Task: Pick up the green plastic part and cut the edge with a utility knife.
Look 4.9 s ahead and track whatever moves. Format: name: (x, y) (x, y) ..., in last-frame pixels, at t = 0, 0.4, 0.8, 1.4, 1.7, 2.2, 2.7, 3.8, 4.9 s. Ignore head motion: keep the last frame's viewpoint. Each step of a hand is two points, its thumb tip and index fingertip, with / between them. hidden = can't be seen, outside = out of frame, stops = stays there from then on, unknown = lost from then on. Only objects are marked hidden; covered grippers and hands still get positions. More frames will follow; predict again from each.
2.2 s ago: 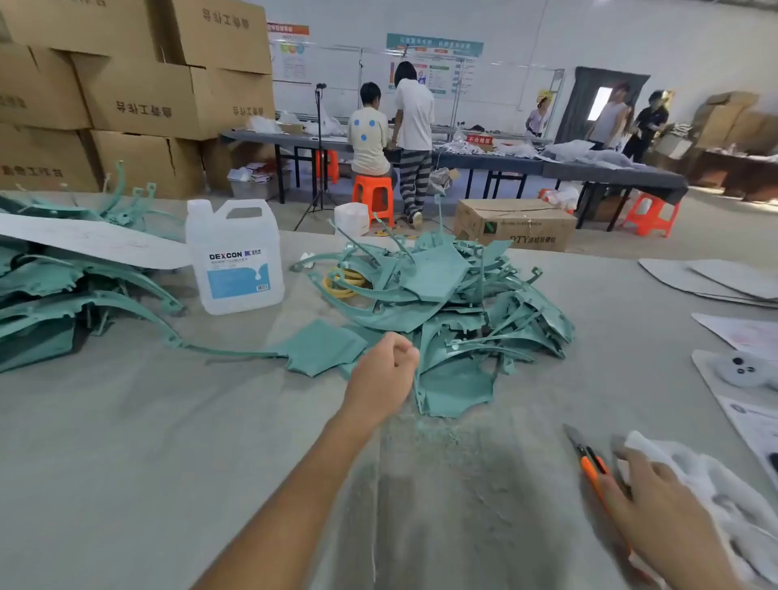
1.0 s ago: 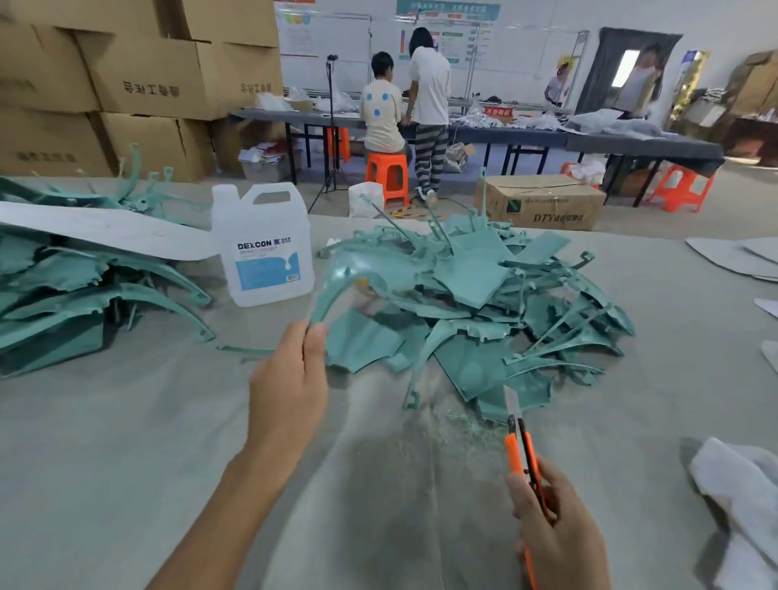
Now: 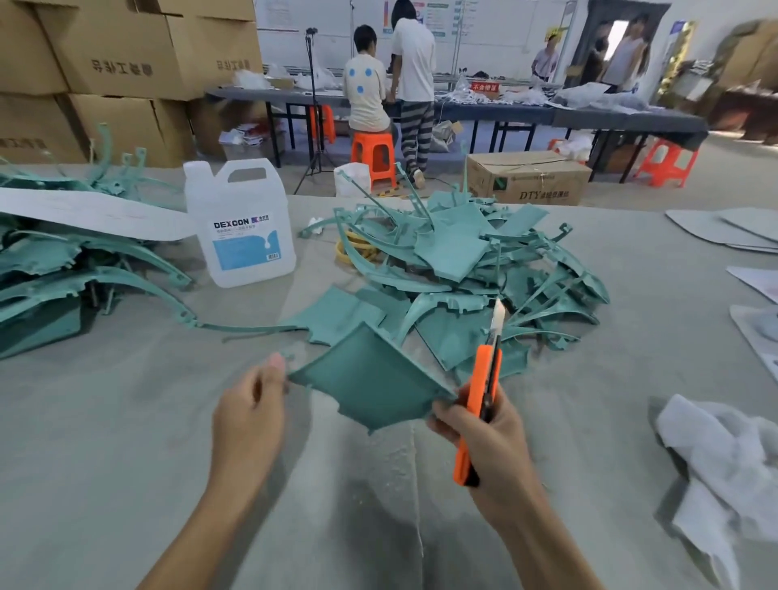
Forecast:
green plastic part with a long curved arm: (368, 380) (363, 411) (352, 369) (337, 405) (338, 405) (343, 401) (349, 380) (378, 424) (368, 406)
orange and black utility knife: (483, 392) (471, 413) (446, 432) (378, 440) (385, 409) (368, 439) (401, 380) (456, 419) (487, 433)
left hand: (278, 356)/(279, 398) (365, 390)/(318, 344) (344, 371)/(324, 375) (338, 373)/(320, 381) (338, 376)/(324, 385) (337, 373)/(326, 387) (336, 383)/(326, 392) (388, 476)/(383, 399) (348, 412)/(363, 401)
right hand: (432, 410)/(451, 401) (419, 431)/(442, 428) (431, 417)/(421, 420) (379, 433)/(368, 437) (384, 397)/(367, 362) (364, 427)/(353, 434) (402, 371)/(399, 326) (423, 417)/(441, 423) (490, 450)/(478, 442)

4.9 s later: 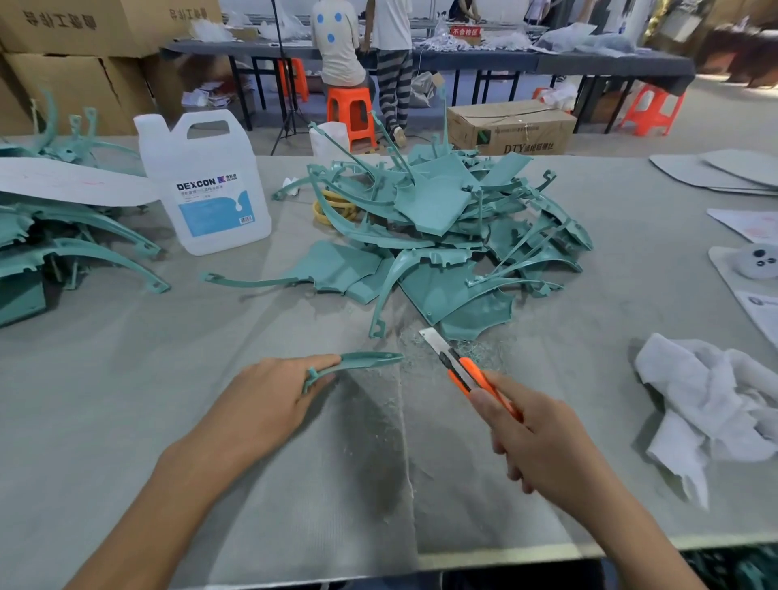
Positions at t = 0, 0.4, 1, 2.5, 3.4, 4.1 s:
green plastic part with a long curved arm: (353, 362) (343, 371) (321, 361) (329, 366) (343, 375) (345, 421)
orange and black utility knife: (472, 380) (458, 391) (373, 416) (405, 389) (432, 355) (411, 372)
left hand: (332, 370)/(348, 358) (328, 391)/(326, 369) (292, 381)/(316, 362) (288, 385)/(323, 359) (310, 384)/(344, 366) (326, 410)/(275, 367)
right hand: (474, 395)/(463, 389) (463, 410)/(451, 396) (370, 449)/(361, 410) (403, 422)/(389, 382) (394, 396)/(419, 376) (374, 386)/(395, 377)

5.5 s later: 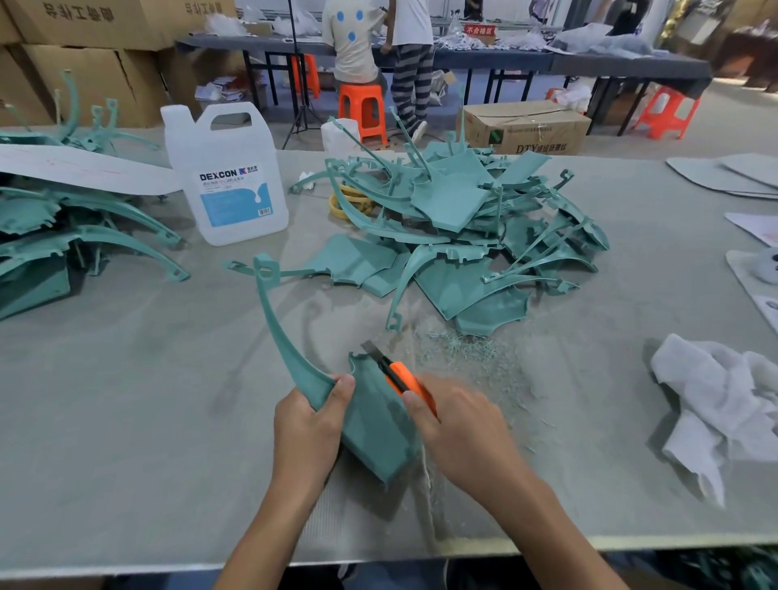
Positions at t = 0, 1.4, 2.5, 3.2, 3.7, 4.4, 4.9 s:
green plastic part with a long curved arm: (368, 416) (363, 423) (371, 429) (376, 433) (380, 428) (382, 428) (394, 407)
orange and black utility knife: (402, 380) (387, 386) (399, 388) (405, 396) (412, 380) (415, 379) (428, 376)
left hand: (348, 377)/(351, 376) (347, 377)/(352, 378) (350, 385)/(328, 383) (344, 380)/(328, 382) (345, 379)/(329, 380) (346, 380)/(329, 382) (329, 377)/(314, 359)
right hand: (410, 387)/(415, 401) (389, 393)/(392, 393) (405, 402)/(408, 393) (415, 405)/(415, 413) (424, 390)/(419, 391) (425, 389)/(427, 389) (415, 406)/(429, 381)

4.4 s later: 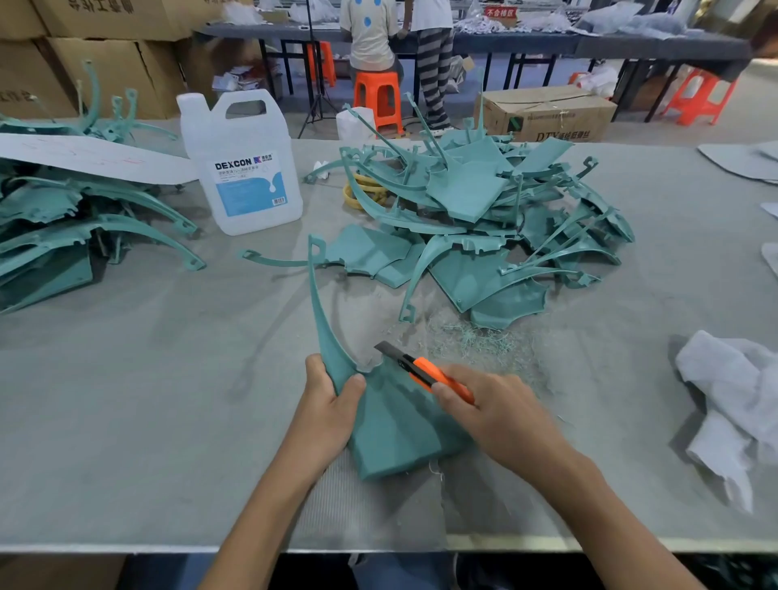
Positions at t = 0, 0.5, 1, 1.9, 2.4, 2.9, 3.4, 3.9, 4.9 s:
green plastic part with a long curved arm: (393, 420) (405, 400) (427, 357) (425, 357) (435, 397) (380, 394) (351, 424) (369, 425) (380, 436)
orange and black utility knife: (427, 372) (440, 369) (432, 389) (430, 387) (523, 311) (494, 395) (469, 399) (434, 401) (481, 363)
left hand: (357, 371)/(341, 373) (341, 368)/(326, 350) (352, 378)/(347, 387) (353, 379)/(350, 377) (332, 373)/(332, 371) (435, 433)/(393, 387) (356, 497)/(361, 420) (393, 472)/(366, 371) (395, 485)/(361, 418)
right hand: (438, 382)/(439, 383) (427, 399)/(441, 374) (441, 401)/(432, 368) (438, 400)/(430, 361) (487, 340)/(523, 345) (466, 409)/(473, 420) (470, 420)/(467, 411) (433, 414)/(436, 404) (478, 368)/(490, 379)

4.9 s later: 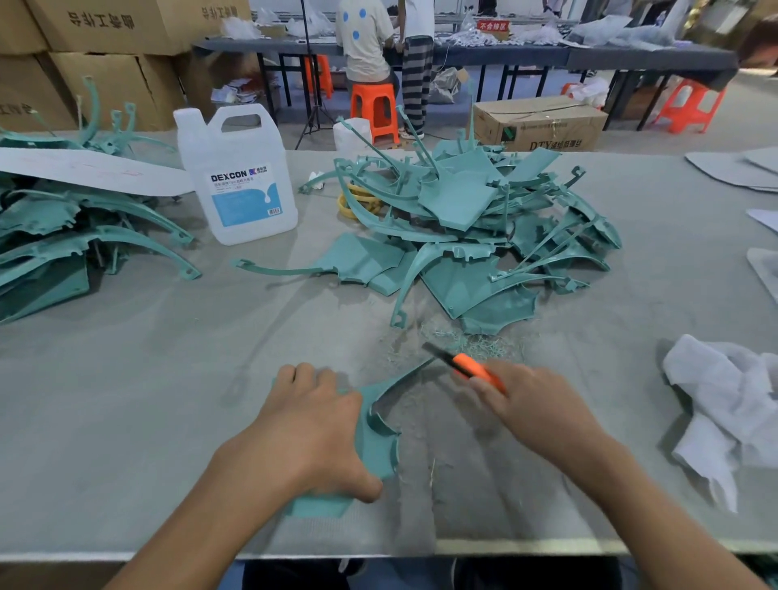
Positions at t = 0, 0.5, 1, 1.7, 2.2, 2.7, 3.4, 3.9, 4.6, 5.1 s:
green plastic part with a long curved arm: (371, 440) (378, 448) (374, 453) (375, 453) (379, 455) (266, 384) (293, 317) (335, 386) (335, 368) (321, 356)
orange and black utility knife: (470, 367) (424, 410) (502, 353) (483, 371) (500, 342) (466, 346) (466, 364) (434, 391) (431, 384) (440, 385)
left hand: (385, 489)/(352, 423) (388, 488)/(357, 424) (378, 494)/(350, 423) (380, 501)/(351, 430) (388, 507)/(359, 434) (356, 454)/(388, 380) (382, 375)/(389, 364) (359, 381)/(368, 368) (354, 399)/(354, 393) (359, 388)/(351, 397)
right hand: (467, 373)/(480, 384) (425, 416)/(451, 427) (508, 355)/(529, 369) (482, 376)/(496, 380) (499, 357)/(512, 360) (441, 369)/(459, 371) (434, 367)/(441, 373) (435, 401)/(433, 372) (432, 395)/(431, 362) (439, 388)/(441, 383)

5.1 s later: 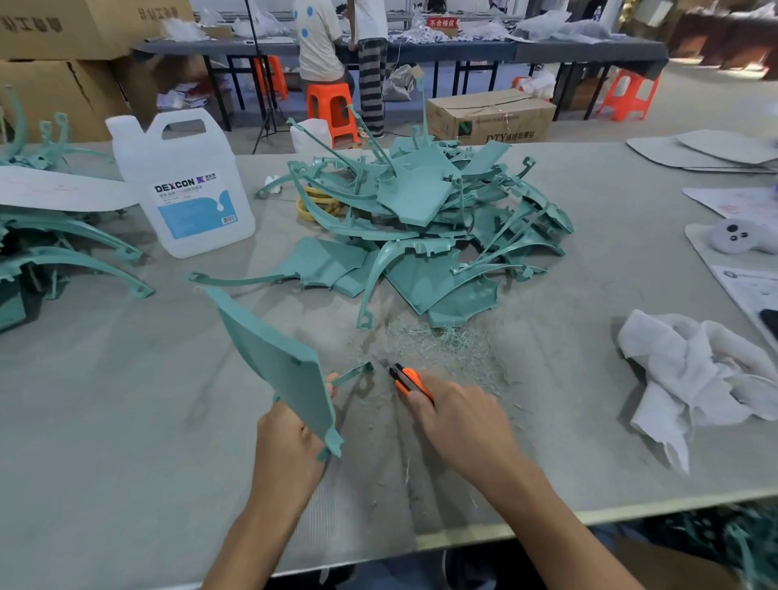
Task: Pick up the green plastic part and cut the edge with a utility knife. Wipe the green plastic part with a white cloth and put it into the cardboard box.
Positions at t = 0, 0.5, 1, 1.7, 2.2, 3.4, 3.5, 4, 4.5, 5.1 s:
green plastic part with a long curved arm: (286, 365) (296, 363) (310, 362) (309, 362) (293, 362) (387, 342) (383, 344) (320, 403) (321, 407) (369, 370)
orange and black utility knife: (410, 382) (399, 381) (398, 406) (402, 385) (392, 390) (471, 347) (467, 356) (478, 366) (501, 403) (501, 403)
white cloth: (689, 373) (689, 373) (689, 373) (689, 373) (689, 373) (689, 373) (689, 373) (689, 373) (687, 353) (416, 308)
left hand: (327, 394)/(320, 403) (324, 394)/(322, 407) (323, 394)/(328, 405) (320, 399)/(326, 403) (325, 395)/(324, 400) (280, 420)/(328, 408) (315, 434)/(331, 401) (314, 427)/(322, 406) (303, 418)/(314, 409) (380, 345)/(384, 307)
right hand: (409, 385)/(411, 380) (401, 391)/(404, 393) (387, 392)/(393, 405) (391, 388)/(403, 397) (388, 397)/(389, 367) (422, 347)/(430, 334) (416, 353)/(425, 340) (444, 377)/(462, 369) (610, 364)/(642, 343) (429, 334)/(424, 296)

